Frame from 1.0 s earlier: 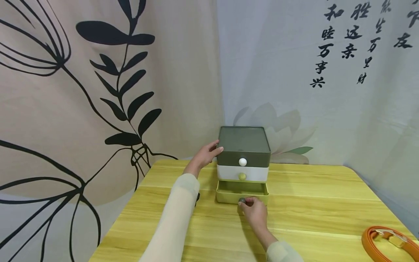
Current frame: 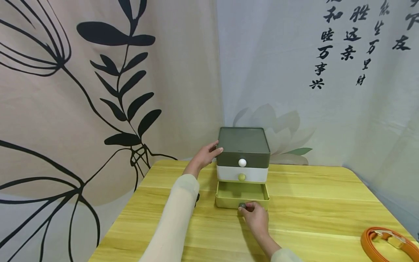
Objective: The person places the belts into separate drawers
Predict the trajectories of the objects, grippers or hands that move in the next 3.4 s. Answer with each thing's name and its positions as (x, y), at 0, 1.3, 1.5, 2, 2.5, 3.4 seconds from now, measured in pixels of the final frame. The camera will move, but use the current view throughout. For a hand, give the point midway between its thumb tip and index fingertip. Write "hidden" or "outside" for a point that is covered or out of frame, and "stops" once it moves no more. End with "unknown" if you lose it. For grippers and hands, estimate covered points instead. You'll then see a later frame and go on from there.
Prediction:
right hand: (238, 207) (237, 212) (237, 211) (241, 209) (259, 205) (307, 202)

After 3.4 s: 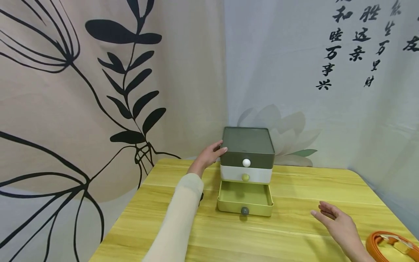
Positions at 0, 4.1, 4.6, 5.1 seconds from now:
coiled orange belt: (393, 248) hidden hidden (358, 229)

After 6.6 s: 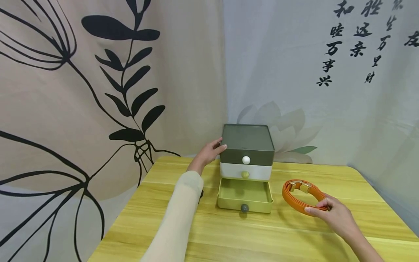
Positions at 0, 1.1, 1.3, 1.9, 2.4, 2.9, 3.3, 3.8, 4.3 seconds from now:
coiled orange belt: (305, 198) (275, 193) (270, 192) (261, 194) (254, 195) (250, 194) (248, 194) (247, 191) (245, 190)
right hand: (306, 210) (277, 204) (273, 203) (263, 203) (256, 203) (252, 202) (249, 199) (246, 196) (244, 195)

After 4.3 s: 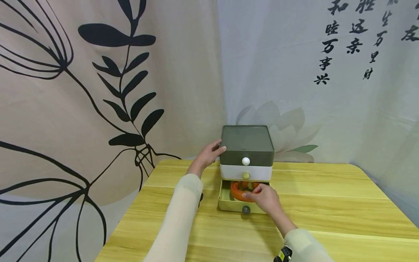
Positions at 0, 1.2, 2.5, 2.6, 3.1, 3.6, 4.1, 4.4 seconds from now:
right hand: (245, 196) (245, 189) (242, 205) (242, 206) (241, 209) (241, 209) (242, 205) (241, 203)

